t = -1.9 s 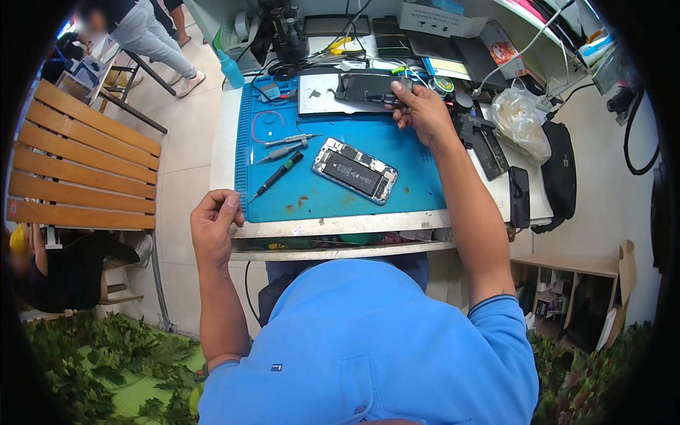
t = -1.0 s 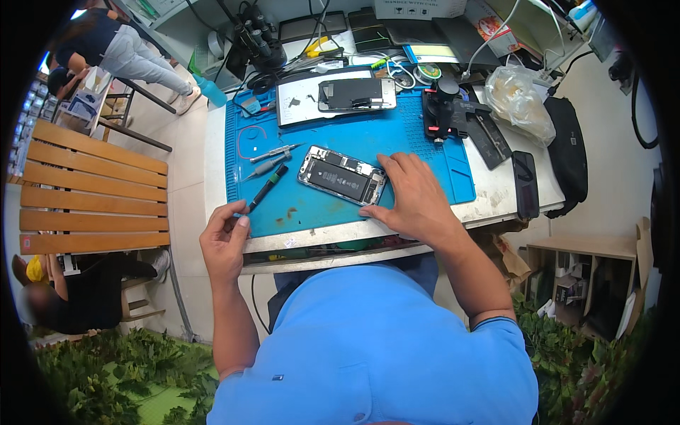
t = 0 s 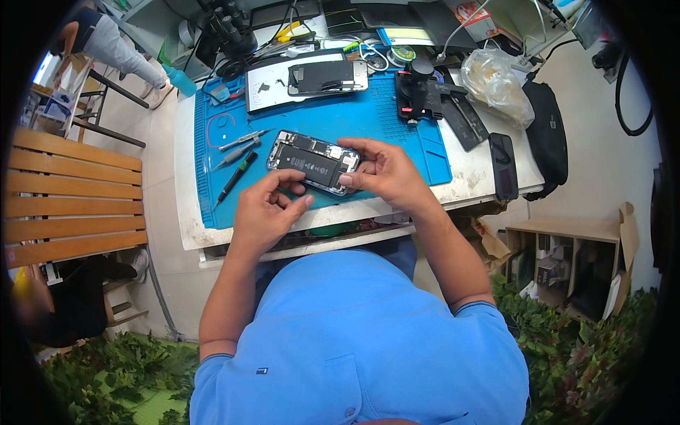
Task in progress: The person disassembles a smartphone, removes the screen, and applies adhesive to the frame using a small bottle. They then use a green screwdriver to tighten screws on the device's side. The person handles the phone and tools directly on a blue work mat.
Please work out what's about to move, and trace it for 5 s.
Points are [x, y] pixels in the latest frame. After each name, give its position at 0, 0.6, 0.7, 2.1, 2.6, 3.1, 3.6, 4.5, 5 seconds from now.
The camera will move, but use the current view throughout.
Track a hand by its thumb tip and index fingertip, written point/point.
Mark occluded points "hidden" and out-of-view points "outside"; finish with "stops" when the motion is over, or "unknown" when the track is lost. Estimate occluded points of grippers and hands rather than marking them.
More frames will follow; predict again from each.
open phone body with battery: [313, 163] [318, 148] [318, 145] [329, 146] [348, 133] [359, 121] [355, 110] stops
light blue squeeze bottle: [181, 81] [181, 81] [181, 81] [181, 81] [183, 78] [187, 90] [260, 151] [271, 153] [271, 153]
left hand: [309, 201]/[300, 175] [298, 162]/[301, 145] [298, 160]/[301, 142] [314, 148]/[317, 134] [196, 75]/[174, 75] [201, 101]/[185, 81] [270, 165]/[254, 139] [276, 168]/[264, 136] [273, 169]/[262, 135]
right hand: [344, 173]/[337, 144] [351, 147]/[332, 135] [350, 145]/[331, 133] [316, 168]/[292, 123] [335, 148]/[340, 106] [325, 132]/[357, 93] [325, 129]/[361, 85] [315, 141]/[356, 84] [315, 141]/[354, 84]

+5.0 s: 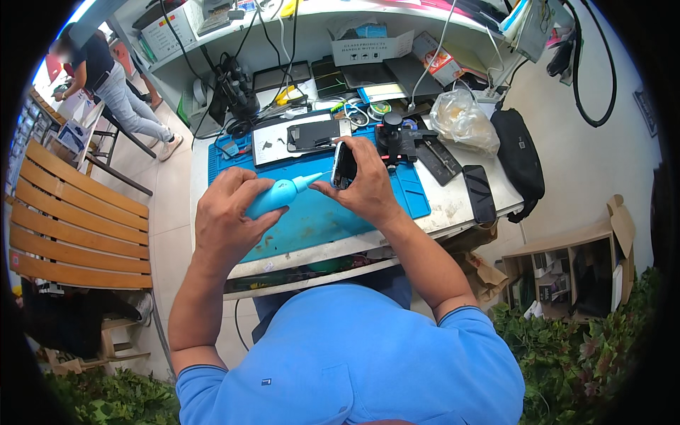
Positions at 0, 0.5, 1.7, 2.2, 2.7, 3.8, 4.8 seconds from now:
open phone body with battery: [343, 166] [337, 168] [339, 167] [340, 166] [339, 167] [350, 181] [342, 188]
light blue squeeze bottle: [276, 197] [269, 194] [268, 193] [269, 199] [267, 203] [194, 140] [194, 140]
left hand: [278, 211]/[270, 182] [269, 208]/[263, 179] [278, 207]/[265, 179] [274, 215]/[263, 185] [277, 217]/[262, 190] [191, 150]/[178, 144] [213, 156]/[221, 151]
right hand: [311, 189]/[340, 140] [307, 193]/[334, 143] [303, 197]/[333, 143] [304, 197]/[333, 144] [304, 196]/[332, 144] [324, 200]/[331, 165] [331, 208]/[342, 177]

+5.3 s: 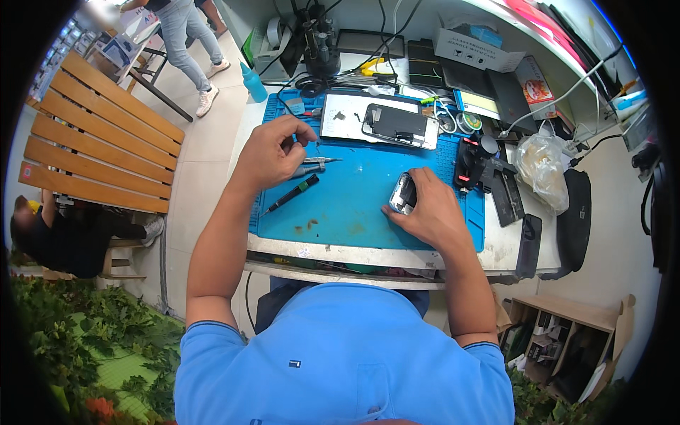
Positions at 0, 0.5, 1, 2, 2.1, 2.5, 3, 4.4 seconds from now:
open phone body with battery: [406, 194] [404, 194] [397, 188] [394, 186] [398, 187] [404, 184] [401, 174] [407, 178]
green and black cleaning brush: [432, 100] [432, 100] [438, 99] [423, 49] [424, 40] [354, 161] [361, 175] [353, 170]
left hand: [296, 144]/[308, 137] [300, 150]/[308, 143] [426, 103]/[427, 93] [435, 55]/[435, 42] [431, 44]/[430, 30] [351, 165]/[368, 143] [368, 180]/[374, 166] [378, 183]/[382, 170]
right hand: [389, 210]/[410, 178] [390, 208]/[410, 180] [385, 205]/[406, 178] [382, 206]/[404, 175] [386, 206]/[406, 177] [396, 204]/[403, 164] [397, 192]/[392, 149] [399, 194]/[395, 149]

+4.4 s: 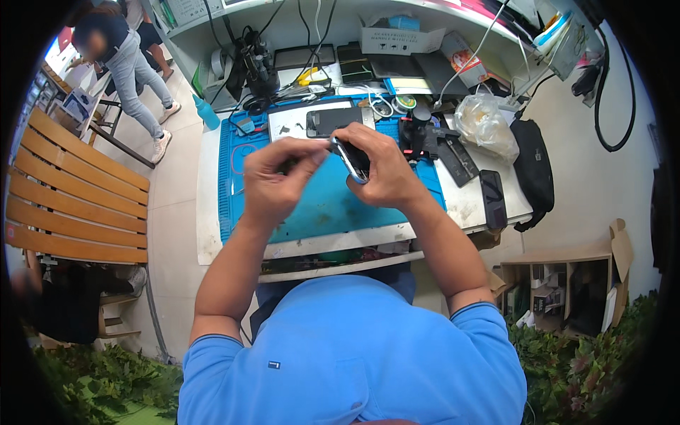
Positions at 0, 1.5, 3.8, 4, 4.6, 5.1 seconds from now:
open phone body with battery: [352, 159] [355, 161] [379, 166] [380, 163] [377, 167] [358, 189]
green and black cleaning brush: [300, 159] [303, 167] [309, 170] [310, 180] [315, 198] [282, 191]
left hand: [324, 167]/[325, 155] [321, 164]/[320, 150] [315, 159]/[320, 150] [319, 157]/[326, 158] [327, 153]/[333, 161] [292, 174]/[298, 168]
right hand: [348, 176]/[334, 137] [350, 178]/[339, 143] [354, 172]/[361, 138] [355, 167]/[365, 142] [350, 174]/[360, 144] [329, 203]/[351, 173]

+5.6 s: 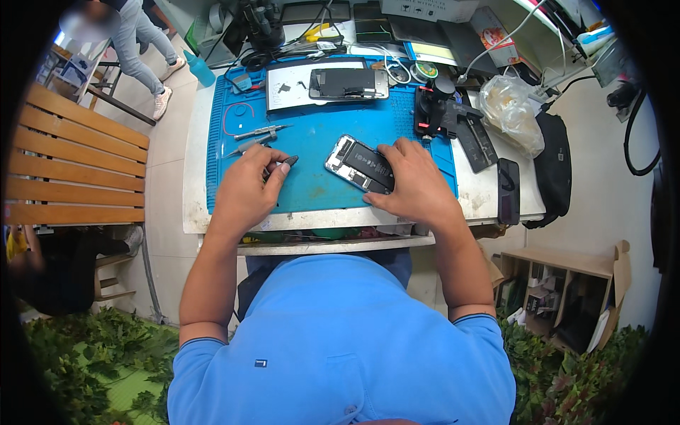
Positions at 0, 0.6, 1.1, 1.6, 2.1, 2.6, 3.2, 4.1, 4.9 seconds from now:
open phone body with battery: [365, 167] [358, 175] [356, 177] [356, 177] [355, 177] [357, 177] [361, 177] stops
green and black cleaning brush: [266, 174] [281, 180] [270, 179] [267, 177] [274, 172] [259, 180] [268, 179] stops
left hand: [285, 168]/[283, 160] [322, 164]/[328, 154] [312, 170]/[318, 163] [311, 169]/[317, 163] [318, 161]/[324, 156] [302, 171]/[309, 163] [306, 168]/[312, 161] [307, 170]/[315, 162] [303, 178]/[309, 171]
right hand: [370, 198]/[383, 150] [359, 204]/[381, 166] [357, 208]/[380, 164] [359, 208]/[382, 164] [357, 208]/[380, 161] [361, 208]/[383, 160] [377, 214]/[388, 154] [380, 211]/[390, 161] [381, 210]/[395, 152]

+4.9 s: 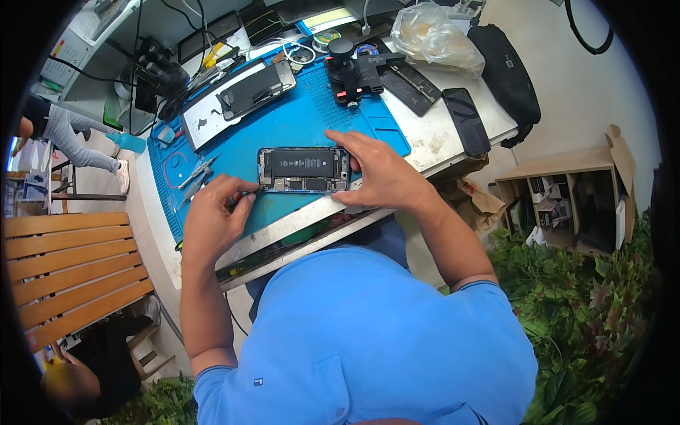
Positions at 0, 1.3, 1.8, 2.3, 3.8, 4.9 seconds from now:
open phone body with battery: [304, 170] [301, 170] [302, 170] [302, 170] [302, 159] [278, 153]
green and black cleaning brush: [218, 216] [210, 212] [222, 214] [175, 204] [196, 165] [196, 165]
white tool drawer: [306, 242] [306, 242] [306, 242] [306, 242] [292, 262] [285, 277]
left hand: [250, 197]/[253, 188] [232, 191]/[229, 184] [246, 196]/[242, 191] [202, 184]/[193, 181] [308, 248]/[317, 232] [192, 227]/[178, 189]
right hand: [337, 194]/[326, 132] [340, 193]/[328, 143] [339, 194]/[325, 144] [341, 191]/[330, 141] [319, 233]/[320, 216] [298, 171]/[262, 133]

